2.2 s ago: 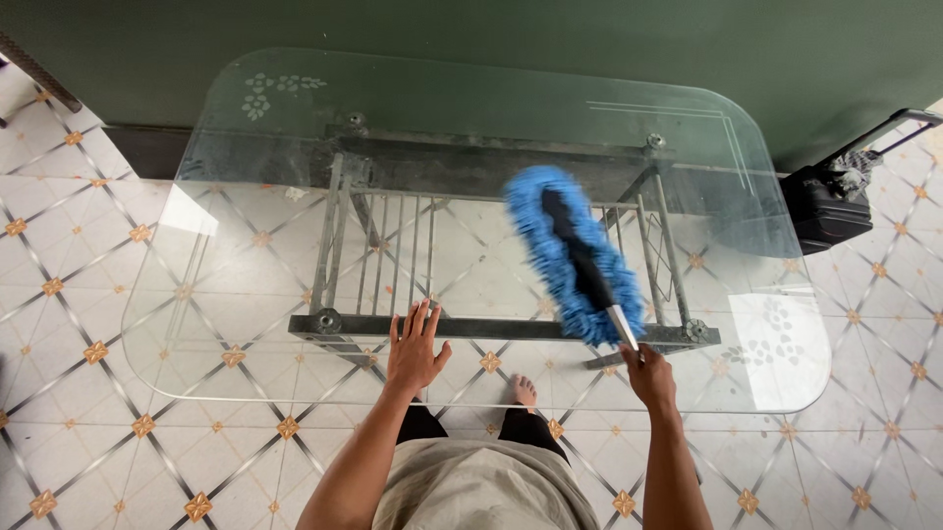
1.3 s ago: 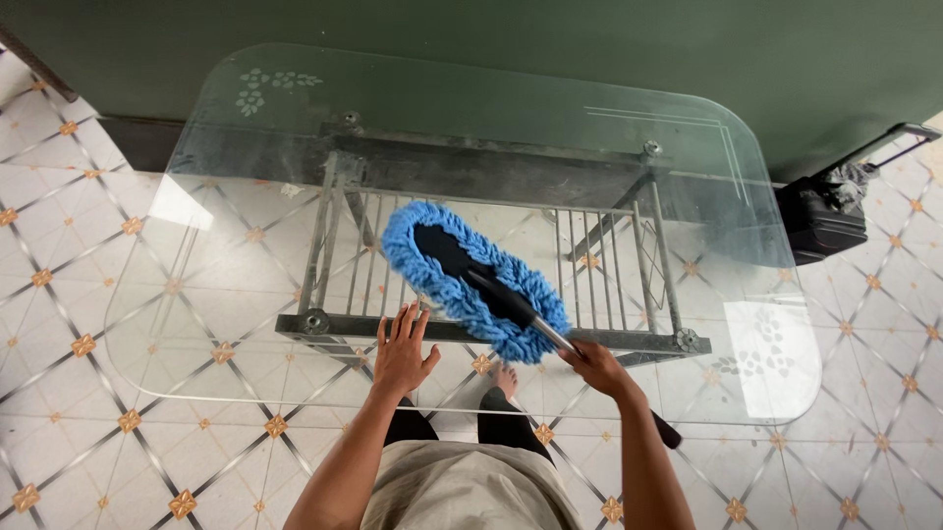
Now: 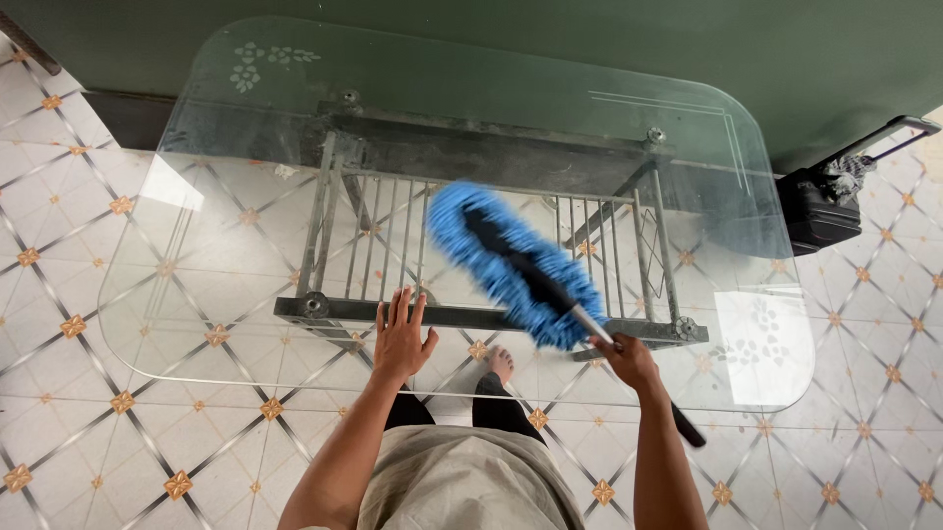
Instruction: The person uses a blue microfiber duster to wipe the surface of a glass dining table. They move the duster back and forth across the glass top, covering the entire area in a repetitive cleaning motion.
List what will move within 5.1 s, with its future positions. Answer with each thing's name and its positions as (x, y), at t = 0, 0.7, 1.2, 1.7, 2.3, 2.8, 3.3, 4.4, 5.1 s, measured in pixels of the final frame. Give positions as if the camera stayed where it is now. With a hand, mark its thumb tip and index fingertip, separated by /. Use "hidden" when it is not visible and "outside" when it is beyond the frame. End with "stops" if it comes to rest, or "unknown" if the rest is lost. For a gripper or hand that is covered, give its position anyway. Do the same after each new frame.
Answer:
blue microfiber duster: (526, 271) (563, 225) (591, 267) (624, 286) (551, 234) (469, 275) (610, 263) (561, 275) (481, 309)
right hand: (593, 341)/(601, 344) (546, 320)/(565, 299) (631, 365)/(629, 369) (523, 331)/(551, 332) (555, 318)/(556, 325) (531, 364)/(537, 367) (624, 357)/(627, 374) (615, 358)/(635, 350) (532, 364)/(536, 331)

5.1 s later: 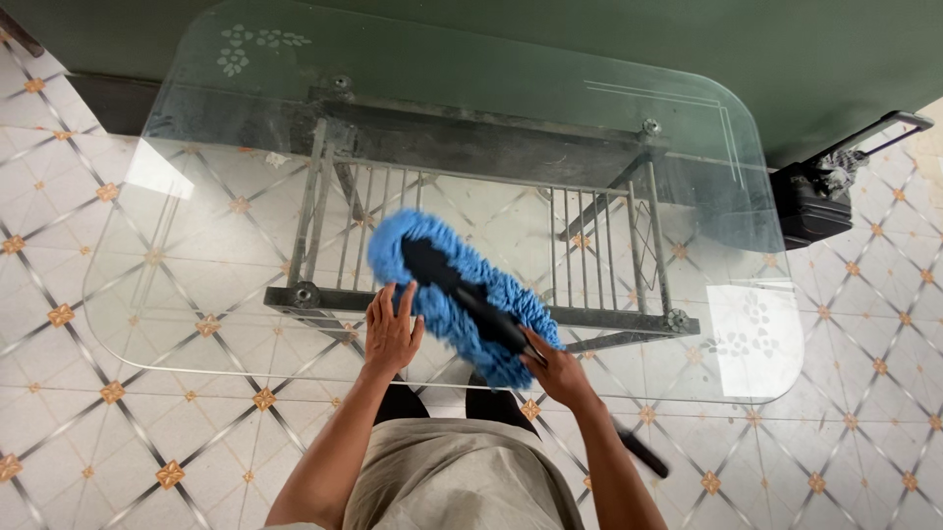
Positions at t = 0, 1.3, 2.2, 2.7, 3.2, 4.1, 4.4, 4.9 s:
blue microfiber duster: (473, 305) (493, 295) (668, 287) (446, 316) (440, 359) (447, 275) (447, 315) (448, 340)
left hand: (420, 316)/(412, 283) (420, 325)/(409, 295) (424, 320)/(412, 292) (427, 327)/(398, 289) (452, 383)/(443, 339) (450, 286)/(450, 259) (450, 323)/(449, 296) (450, 347)/(454, 316)
right hand: (524, 360)/(528, 327) (531, 360)/(541, 331) (642, 335)/(674, 329) (516, 355)/(505, 323) (506, 387)/(505, 351) (499, 302)/(505, 279) (500, 344)/(506, 318) (507, 368)/(512, 344)

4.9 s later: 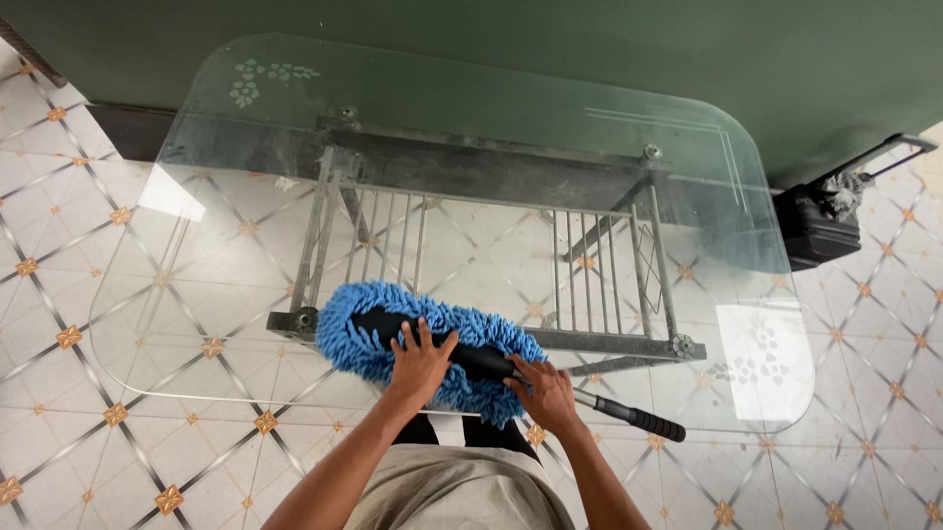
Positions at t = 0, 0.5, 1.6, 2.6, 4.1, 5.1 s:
blue microfiber duster: (448, 353) (452, 298) (567, 263) (632, 292) (626, 283) (552, 303)
left hand: (449, 360)/(454, 330) (451, 309)/(458, 282) (417, 322)/(403, 289) stops
right hand: (506, 380)/(511, 357) (502, 333)/(520, 326) (571, 322)/(576, 348) (635, 354)/(634, 374) (629, 350)/(637, 372) (597, 369)/(607, 389)

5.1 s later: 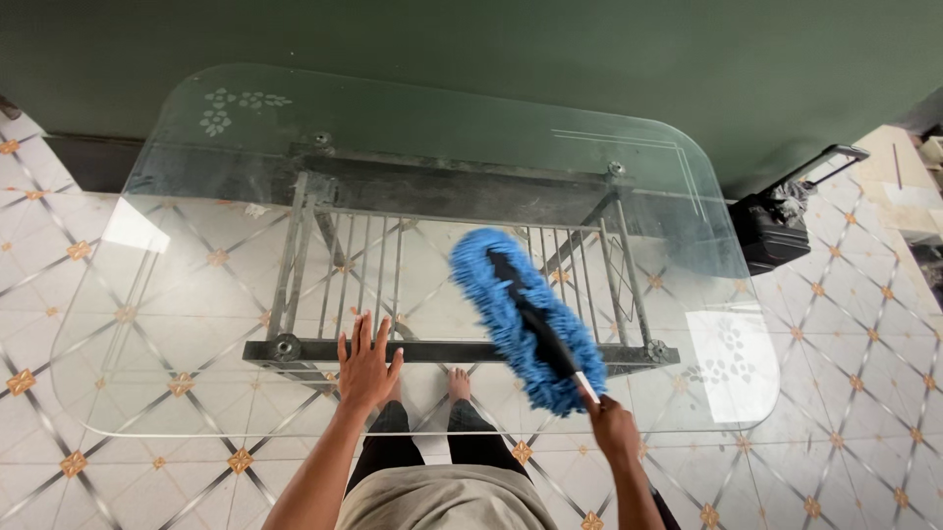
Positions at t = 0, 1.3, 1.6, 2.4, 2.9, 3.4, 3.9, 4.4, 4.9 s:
blue microfiber duster: (535, 325) (418, 312) (457, 350) (540, 287) (444, 318) (524, 335) (494, 310) (433, 345) (560, 342)
left hand: (399, 350)/(385, 318) (394, 346)/(372, 313) (399, 353)/(395, 323) (407, 355)/(395, 330) (409, 356)/(394, 321) (411, 366)/(405, 328) (415, 363)/(404, 323) (414, 361)/(405, 329) (407, 361)/(395, 332)
right hand: (582, 390)/(593, 410) (464, 380)/(456, 331) (522, 415)/(520, 376) (570, 360)/(584, 334) (510, 383)/(507, 352) (594, 396)/(610, 388) (511, 334)/(524, 308) (466, 375)/(466, 342) (583, 378)/(602, 370)

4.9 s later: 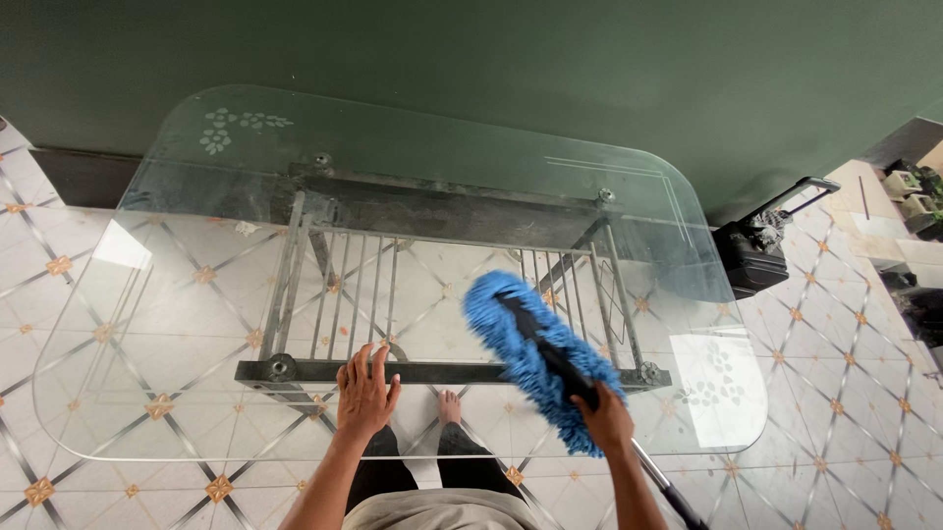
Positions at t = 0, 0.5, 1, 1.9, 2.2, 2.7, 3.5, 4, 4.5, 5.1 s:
blue microfiber duster: (550, 359) (563, 305) (406, 358) (571, 321) (555, 283) (442, 315) (600, 351) (612, 314) (468, 290) (490, 389)
right hand: (572, 396)/(591, 388) (551, 342)/(575, 338) (462, 383)/(451, 351) (584, 370)/(606, 359) (559, 323)/(579, 317) (470, 355)/(483, 327) (602, 400)/(627, 404) (597, 350)/(628, 348) (485, 336)/(505, 306) (529, 441)/(543, 408)

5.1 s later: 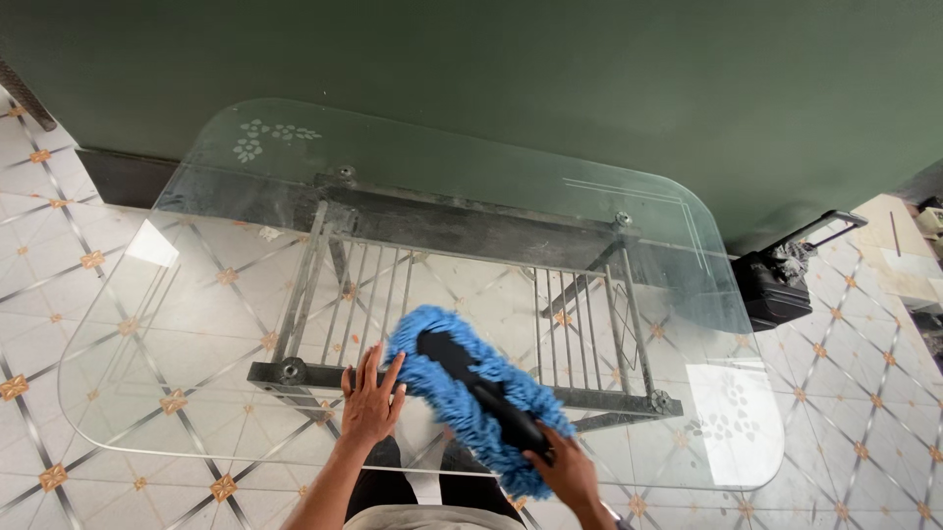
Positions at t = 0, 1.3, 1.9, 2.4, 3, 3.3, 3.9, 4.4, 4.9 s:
blue microfiber duster: (488, 399) (410, 383) (414, 436) (421, 365) (423, 372) (408, 430) (426, 403) (477, 335) (472, 279)
left hand: (402, 386)/(400, 354) (410, 414)/(402, 372) (422, 454)/(418, 417) (427, 382)/(430, 350) (426, 385)/(422, 358) (413, 451)/(412, 412) (417, 414)/(421, 383) (398, 403)/(385, 372) (391, 399)/(385, 370)
right hand: (524, 453)/(540, 420) (460, 422)/(462, 386) (472, 465)/(474, 427) (469, 395)/(475, 364) (471, 405)/(472, 373) (485, 468)/(483, 432) (494, 472)/(511, 476) (518, 411)/(534, 434) (467, 356)/(486, 340)

